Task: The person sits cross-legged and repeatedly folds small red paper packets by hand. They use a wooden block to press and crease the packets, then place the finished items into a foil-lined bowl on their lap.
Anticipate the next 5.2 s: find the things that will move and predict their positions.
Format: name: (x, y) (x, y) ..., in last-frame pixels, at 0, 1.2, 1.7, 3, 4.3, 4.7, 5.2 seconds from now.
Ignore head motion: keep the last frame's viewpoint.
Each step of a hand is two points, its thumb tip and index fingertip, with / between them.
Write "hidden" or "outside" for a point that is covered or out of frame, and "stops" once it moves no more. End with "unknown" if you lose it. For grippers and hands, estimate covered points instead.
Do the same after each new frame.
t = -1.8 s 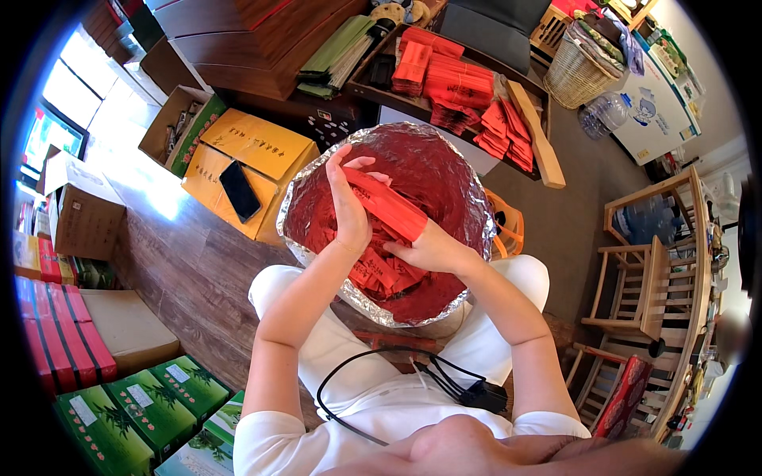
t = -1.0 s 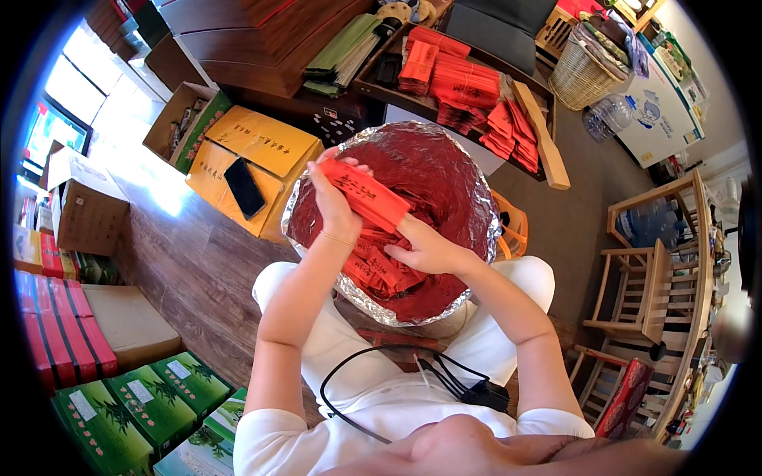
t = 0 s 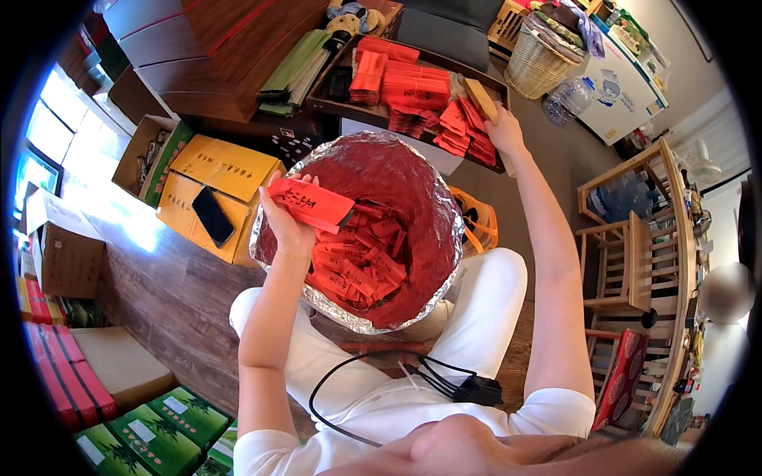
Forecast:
red paper packet: (311, 203) (287, 200) (355, 209) (369, 222) (369, 221) (369, 213) (373, 215)
long wooden block: (492, 117) (414, 216) (414, 215) (421, 220) (420, 218) (420, 208) (428, 216)
left hand: (261, 188)/(279, 171) (229, 197)/(241, 183) (298, 199)/(303, 183) (325, 192)/(323, 215) (323, 197)/(325, 219) (331, 199)/(330, 195) (349, 227)/(351, 197)
right hand: (486, 122)/(495, 103) (428, 231)/(419, 200) (423, 228)/(412, 201) (426, 228)/(421, 204) (426, 230)/(421, 207) (436, 210)/(428, 194) (439, 226)/(434, 207)

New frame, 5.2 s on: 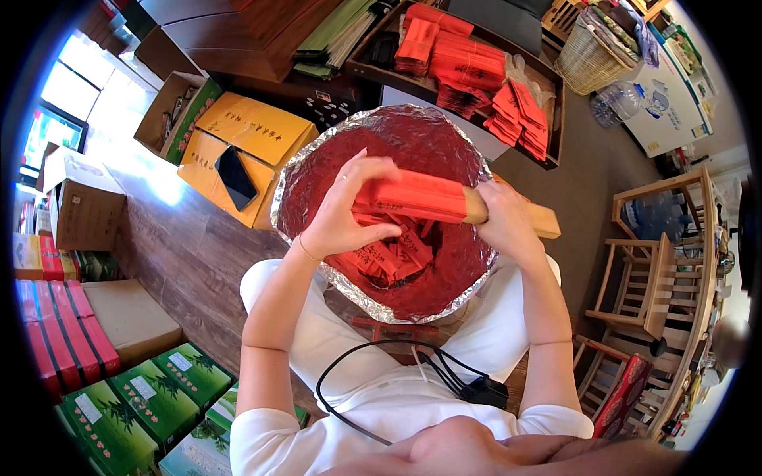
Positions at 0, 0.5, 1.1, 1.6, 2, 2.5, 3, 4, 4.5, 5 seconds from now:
red paper packet: (411, 196) (403, 190) (401, 195) (405, 181) (413, 195) (407, 187) (401, 197) (393, 191) (393, 193) (400, 196)
long wooden block: (470, 205) (459, 203) (456, 205) (465, 191) (472, 202) (463, 198) (457, 202) (452, 198) (454, 200) (458, 203)
left hand: (383, 207)/(390, 174) (360, 155)/(351, 174) (354, 158)/(346, 186) (374, 180)/(367, 161) (389, 217)/(390, 159) (360, 152)/(353, 180) (352, 163)/(358, 187) (348, 157)/(356, 181) (344, 159)/(351, 183) (346, 160)/(357, 181)
right hand: (480, 216)/(478, 195) (473, 211)/(473, 196) (462, 212)/(464, 192) (478, 194)/(479, 179) (476, 211)/(480, 194) (470, 208)/(476, 191) (460, 213)/(467, 196) (464, 211)/(468, 193) stops

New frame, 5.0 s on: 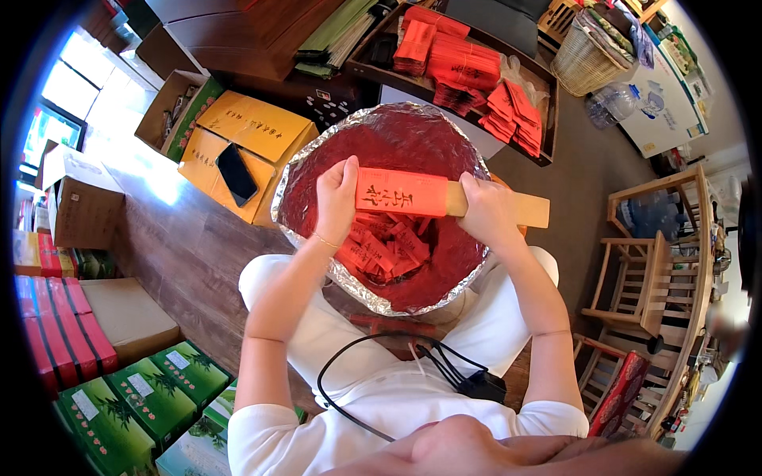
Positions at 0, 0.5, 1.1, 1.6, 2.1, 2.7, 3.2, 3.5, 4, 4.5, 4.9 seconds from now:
red paper packet: (400, 192) (400, 193) (399, 201) (368, 187) (404, 247) stops
long wooden block: (456, 199) (457, 199) (459, 207) (519, 165) (578, 127) (540, 114) (540, 120) stops
red paper packet: hidden hidden hidden hidden hidden hidden hidden hidden hidden (510, 80) (529, 74)
left hand: (349, 157)/(358, 177) (352, 161)/(363, 180) (355, 167)/(360, 191) (317, 149)/(326, 170) (369, 203)/(350, 207) (373, 203)/(369, 188) (371, 199)/(369, 183) (372, 199)/(370, 183) (372, 200)/(369, 184) (371, 199)/(369, 184) (374, 188)/(374, 175)
right hand: (464, 207)/(470, 190) (465, 205)/(470, 189) (466, 209)/(468, 193) (516, 172)/(532, 163) (551, 139)/(569, 134) (534, 105)/(544, 98) (511, 102)/(529, 106) (515, 101)/(530, 103) (518, 105)/(526, 100) (516, 98)/(524, 90) (539, 89)/(540, 86)

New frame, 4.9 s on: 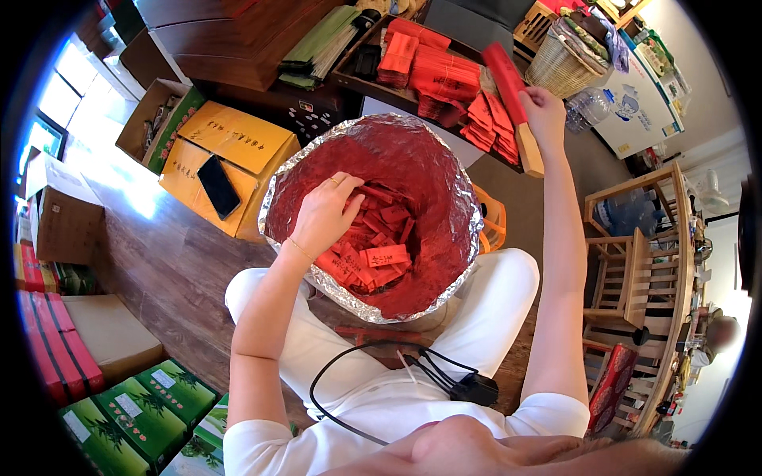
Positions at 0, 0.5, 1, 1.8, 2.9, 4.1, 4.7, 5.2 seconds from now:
red paper packet: (508, 83) (377, 167) (368, 191) (353, 163) (367, 178) (357, 187) (361, 186) (329, 182)
left hand: (359, 197)/(359, 184) (406, 225)/(386, 202) (383, 212)/(373, 204) (362, 191)/(360, 188) (302, 154)/(312, 127) (287, 150)/(319, 126) (309, 153)/(331, 137) (283, 157)/(305, 143)
right hand: (518, 97)/(518, 94) (400, 199)/(397, 185) (405, 216)/(382, 191) (381, 228)/(372, 186) (423, 189)/(382, 169) (396, 211)/(358, 178) (380, 223)/(354, 193) (492, 120)/(496, 98)

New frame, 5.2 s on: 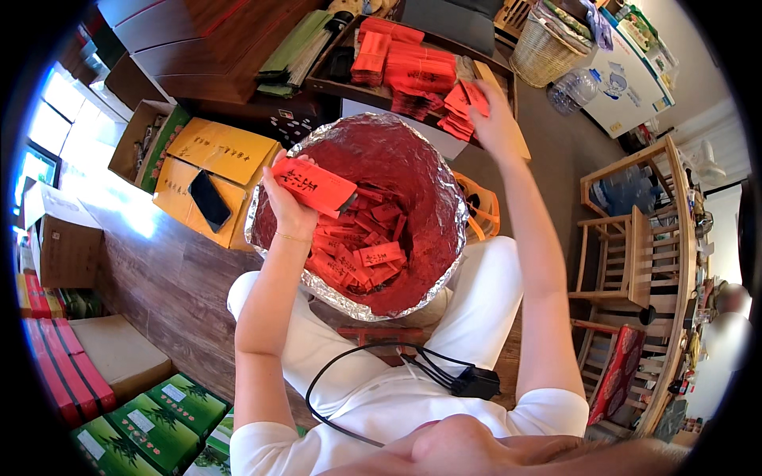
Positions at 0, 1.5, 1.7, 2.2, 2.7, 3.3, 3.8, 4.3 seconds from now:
long wooden block: (505, 109) (411, 198) (405, 205) (434, 193) (424, 201) (421, 204) (424, 208) (434, 185)
red paper packet: (314, 186) (283, 174) (316, 186) (376, 188) (369, 197) (368, 201) (371, 203) (377, 185)
left hand: (267, 165)/(288, 150) (224, 176)/(234, 160) (259, 177)/(270, 160) (331, 171)/(332, 179) (323, 163)/(328, 188) (322, 170)/(317, 196) (328, 173)/(332, 195) (346, 189)/(344, 178)
right hand: (473, 110)/(476, 87) (420, 215)/(420, 183) (415, 221)/(410, 191) (448, 197)/(440, 179) (433, 210)/(428, 185) (430, 213)/(424, 190) (431, 216)/(425, 190) (448, 188)/(444, 170)

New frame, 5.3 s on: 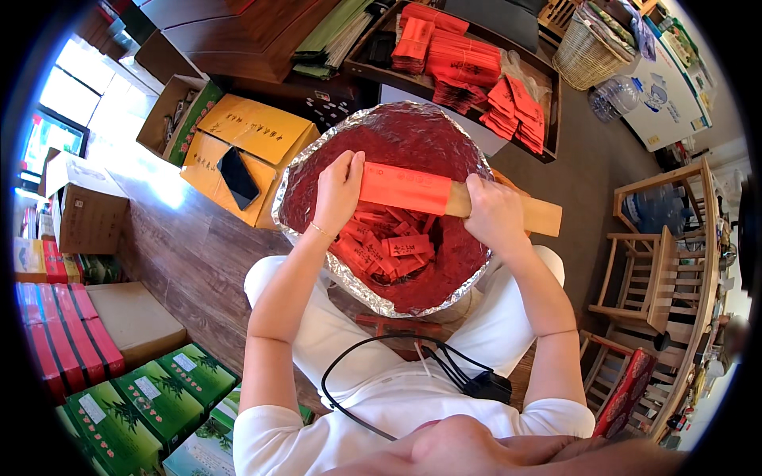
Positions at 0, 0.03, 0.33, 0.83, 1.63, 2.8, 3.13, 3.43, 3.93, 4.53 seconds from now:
left hand: (362, 155)/(355, 169) (361, 154)/(354, 171) (360, 157)/(355, 181) (354, 160)/(346, 184) (385, 204)/(386, 174) (352, 158)/(354, 181) stops

